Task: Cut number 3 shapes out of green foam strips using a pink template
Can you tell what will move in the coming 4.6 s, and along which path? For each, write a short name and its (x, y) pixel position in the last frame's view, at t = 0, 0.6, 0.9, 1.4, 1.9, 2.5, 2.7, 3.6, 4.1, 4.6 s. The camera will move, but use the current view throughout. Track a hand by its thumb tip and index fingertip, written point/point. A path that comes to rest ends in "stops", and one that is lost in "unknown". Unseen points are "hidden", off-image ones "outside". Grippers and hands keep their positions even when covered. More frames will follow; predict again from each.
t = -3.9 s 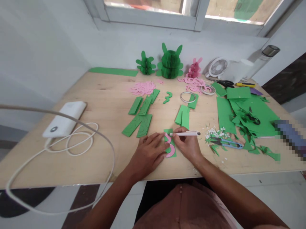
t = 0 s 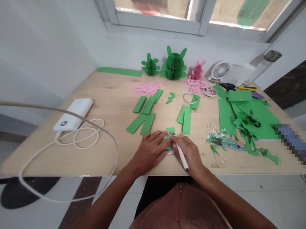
white pen with black end: (181, 153) (179, 156) (179, 155) (179, 156) (179, 155) (180, 155) (179, 155) (180, 155) (185, 134) (183, 135)
left hand: (166, 150)/(172, 144) (165, 150)/(170, 142) (166, 149)/(171, 142) (164, 148)/(170, 143) (162, 148)/(169, 144) (161, 149)/(168, 143) (160, 146)/(165, 144) stops
right hand: (174, 145)/(169, 138) (175, 147)/(167, 138) (175, 146)/(167, 138) (175, 146)/(167, 139) (174, 147)/(167, 139) (175, 147)/(167, 139) (174, 146)/(167, 139) (174, 146)/(167, 139) (173, 132)/(173, 132) (171, 134)/(172, 134)

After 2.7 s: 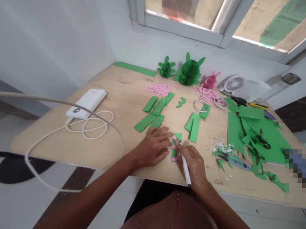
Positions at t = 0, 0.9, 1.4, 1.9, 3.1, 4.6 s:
white pen with black end: (185, 164) (185, 164) (194, 143) (191, 144) (192, 145) (192, 147)
right hand: (180, 154)/(174, 144) (180, 153)/(174, 145) (182, 139)/(181, 139) (179, 141)/(179, 141) (180, 142)/(179, 143) (181, 143)/(180, 145)

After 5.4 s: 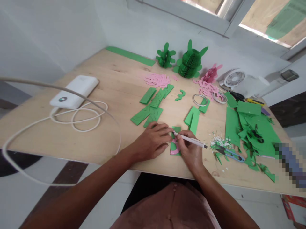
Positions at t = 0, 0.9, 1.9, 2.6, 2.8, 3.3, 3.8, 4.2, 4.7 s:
white pen with black end: (189, 140) (189, 140) (191, 141) (192, 142) (192, 143) (193, 145) stops
right hand: (178, 135)/(177, 137) (179, 135)/(177, 137) (179, 137)/(179, 139) (181, 138)/(180, 140) (181, 138)/(180, 141) (182, 140)/(181, 142) stops

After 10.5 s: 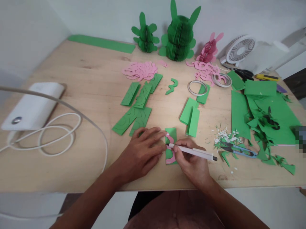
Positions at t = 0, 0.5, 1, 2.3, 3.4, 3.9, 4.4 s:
white pen with black end: (192, 151) (192, 152) (195, 152) (193, 158) (191, 159) (188, 157) (186, 155)
right hand: (176, 146)/(174, 148) (177, 147)/(175, 149) (179, 146)/(177, 149) (177, 148)/(175, 150) (176, 148)/(173, 148) (174, 147)/(171, 147) (173, 147)/(168, 144)

